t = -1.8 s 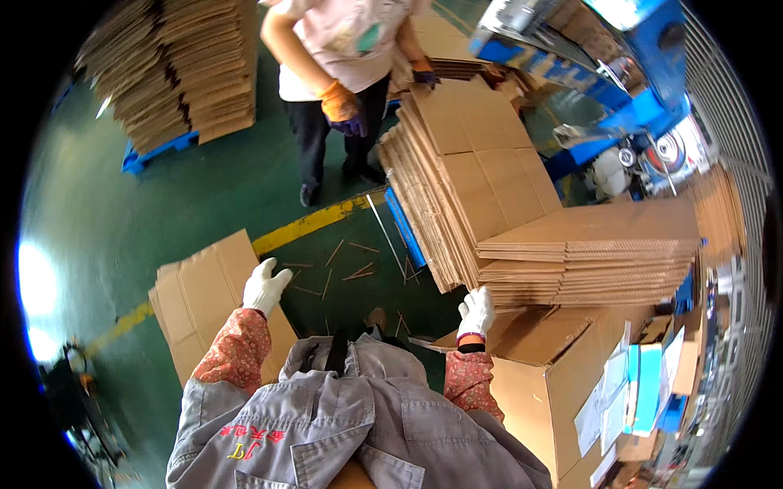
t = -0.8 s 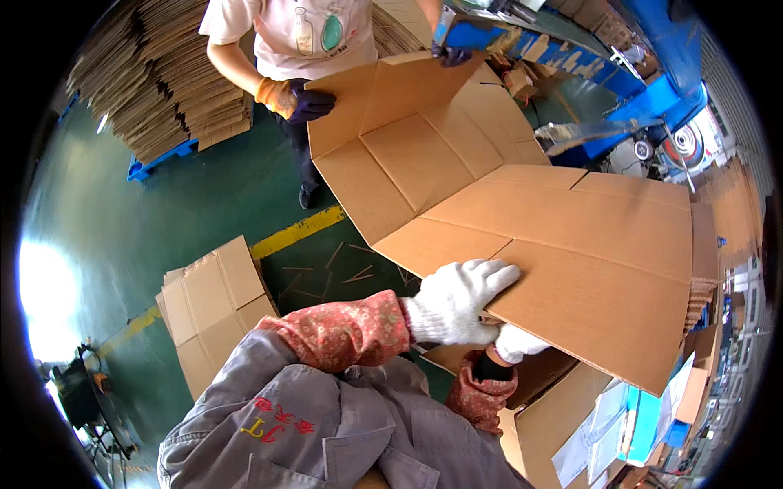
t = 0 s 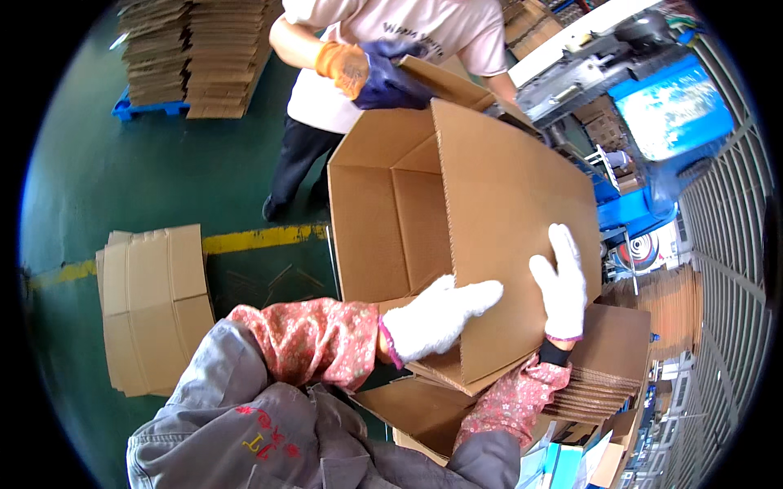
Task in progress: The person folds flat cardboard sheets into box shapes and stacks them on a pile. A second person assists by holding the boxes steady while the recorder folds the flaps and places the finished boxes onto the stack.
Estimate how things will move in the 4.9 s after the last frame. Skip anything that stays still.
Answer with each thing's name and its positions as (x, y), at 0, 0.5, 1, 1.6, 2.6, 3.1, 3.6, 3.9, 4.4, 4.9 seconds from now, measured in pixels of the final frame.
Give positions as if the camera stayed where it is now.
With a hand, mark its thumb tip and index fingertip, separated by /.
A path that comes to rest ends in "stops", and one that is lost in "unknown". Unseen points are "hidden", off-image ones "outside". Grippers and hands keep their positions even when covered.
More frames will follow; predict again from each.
brown cardboard box blank: (471, 238) (464, 254) (459, 266) (468, 209) (468, 209) (438, 193) (318, 191) (149, 290) (150, 306) (150, 306)
left hand: (497, 284)/(506, 287) (458, 245)/(459, 231) (417, 302)/(420, 300) (262, 355)/(264, 352) (328, 348)/(325, 317) (296, 389)/(279, 316) (187, 373)/(177, 344) (89, 367)/(77, 362) (194, 365)/(186, 355) (263, 312)/(262, 299)
right hand: (533, 263)/(555, 232) (576, 245)/(582, 225) (575, 420)/(593, 392) (524, 412)/(527, 378) (599, 294)/(598, 282) (607, 290)/(594, 276) (555, 266)/(542, 244) (263, 332)/(270, 317) (349, 347)/(348, 347) (435, 371)/(428, 361)

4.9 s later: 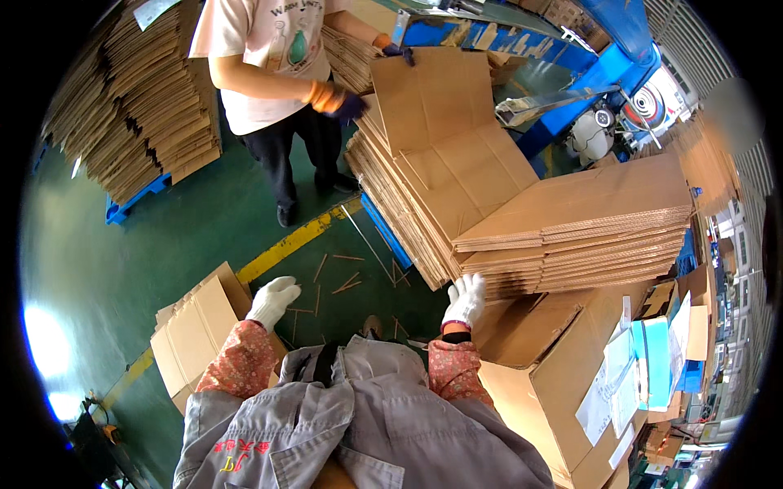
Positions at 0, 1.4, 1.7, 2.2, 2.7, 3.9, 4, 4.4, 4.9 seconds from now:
brown cardboard box blank: (495, 189) (442, 106) (403, 118) (414, 158) (435, 86) (435, 86) (435, 86) (376, 112) (171, 292)
left hand: (295, 291)/(291, 281) (431, 113)/(446, 119) (382, 78)/(422, 94) (441, 185)/(441, 173) (342, 310)/(339, 299) (336, 274)/(322, 245) (332, 276)/(317, 247) (309, 326)/(292, 266) (129, 392)/(118, 385)
right hand: (484, 281)/(475, 275) (488, 110)/(492, 71) (482, 66)/(476, 41) (611, 167)/(613, 151) (600, 226)/(597, 200) (612, 129)/(596, 123) (612, 127)/(595, 120) (591, 129)/(568, 116) (361, 238)/(363, 232)

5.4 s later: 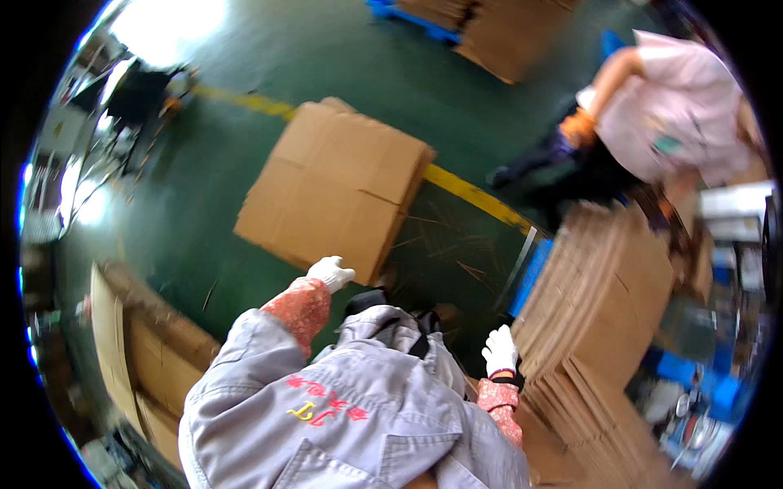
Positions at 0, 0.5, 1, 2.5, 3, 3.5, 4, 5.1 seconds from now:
brown cardboard box blank: (606, 342) (606, 342) (687, 415) (721, 355) (711, 338) (694, 343) stops
left hand: (351, 274)/(338, 266) (511, 245)/(509, 231) (590, 359)/(600, 341) (697, 337)/(686, 335) (700, 335)/(687, 333) (651, 219)/(651, 244) (534, 205)/(542, 225) (494, 174)/(508, 193)
right hand: (501, 331)/(496, 327) (558, 397)/(555, 387) (581, 438)/(588, 409) (706, 344)/(723, 333) (709, 339)/(724, 326) (720, 347)/(724, 336) unknown

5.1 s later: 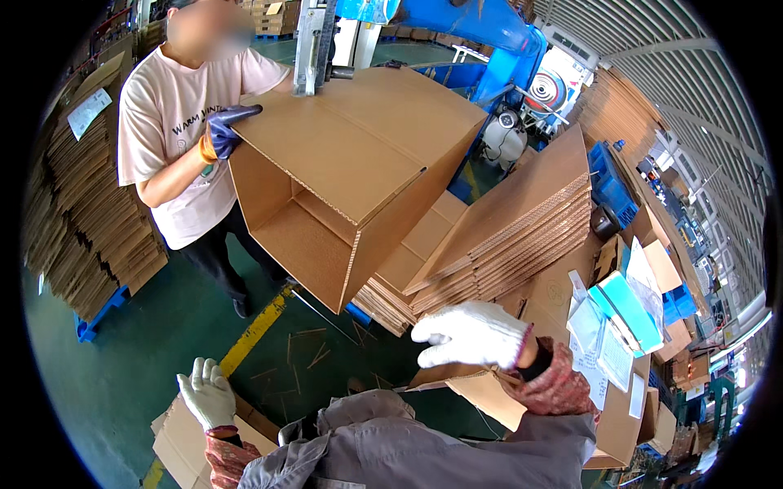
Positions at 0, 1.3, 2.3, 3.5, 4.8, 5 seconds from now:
brown cardboard box blank: (355, 171) (165, 426) (190, 424) stops
brown cardboard box blank: (471, 226) (471, 226) (471, 226) (360, 203) (338, 179) (338, 179)
left hand: (179, 370)/(200, 356) outside (284, 344)/(282, 335) (334, 219)/(345, 216) (237, 306)/(261, 305) (243, 318)/(268, 318)
right hand: (427, 354)/(426, 337) (278, 376)/(279, 360) (457, 292)/(456, 285) (417, 177)/(418, 161) (592, 92)/(597, 89) (589, 156)/(595, 176)

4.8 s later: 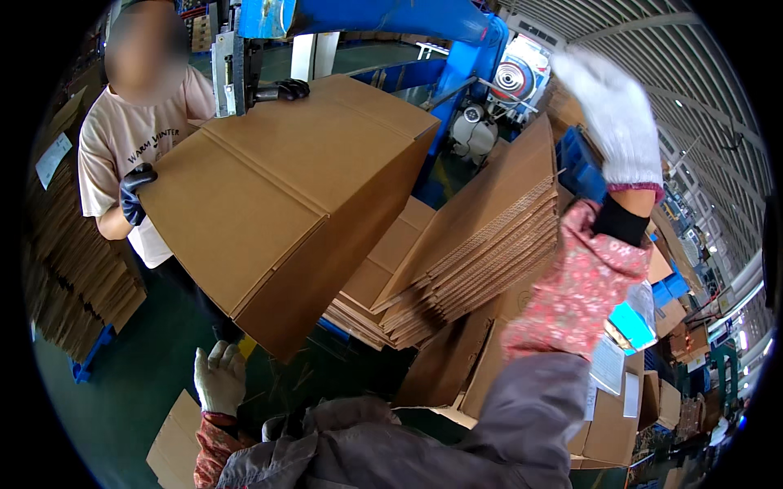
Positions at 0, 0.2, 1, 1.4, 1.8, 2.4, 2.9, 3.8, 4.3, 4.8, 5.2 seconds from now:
brown cardboard box blank: (294, 202) (294, 202) (294, 202) (294, 202) (240, 235) (185, 444) (201, 483) stops
brown cardboard box blank: (434, 238) (434, 238) (434, 238) (434, 238) (434, 238) (434, 238) (434, 238) (340, 233) (295, 225) (287, 207) (297, 201)
left hand: (203, 345)/(226, 343) (210, 357)/(234, 356) (191, 411)/(211, 405) (207, 413)/(214, 391) (253, 448)/(219, 408) unknown
right hand: (563, 72)/(571, 69) (568, 153)/(578, 176) (381, 286)/(382, 281) (453, 129)/(448, 132) (398, 128)/(403, 124) (257, 419)/(254, 403) (331, 375)/(335, 373) (414, 300)/(417, 293) (369, 248)/(349, 231) (367, 188)/(367, 173) (335, 173)/(340, 161)

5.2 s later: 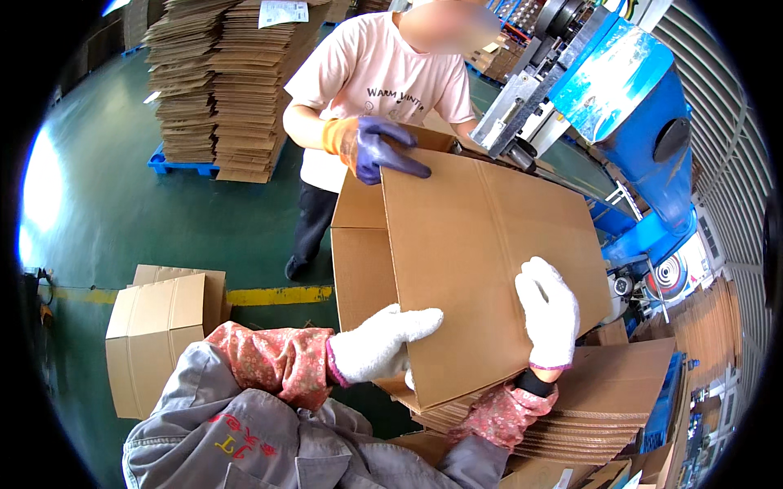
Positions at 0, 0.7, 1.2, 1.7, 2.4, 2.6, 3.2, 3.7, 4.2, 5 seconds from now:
brown cardboard box blank: (471, 269) (452, 251) (452, 251) (452, 251) (452, 251) (407, 243) (198, 276) (153, 337) stops
brown cardboard box blank: (612, 373) (612, 373) (612, 373) (612, 373) (612, 373) (612, 373) (612, 373) (612, 373) (612, 373) (501, 341)
left hand: (439, 318)/(449, 310) (275, 297)/(298, 296) (264, 311)/(291, 319) (285, 321)/(307, 329) (248, 304)/(272, 311) (252, 319)/(252, 295) (94, 328)/(80, 321) (207, 368)/(195, 360) (385, 353)/(383, 329) (450, 439)/(474, 384)
right hand: (523, 282)/(531, 274) (557, 210)/(549, 197) (573, 315)/(580, 321) (596, 295)/(596, 299) (598, 279)/(594, 270) (476, 270)/(478, 253) (246, 345)/(249, 336) (371, 376)/(366, 373) (458, 412)/(454, 405) (438, 399)/(437, 397)

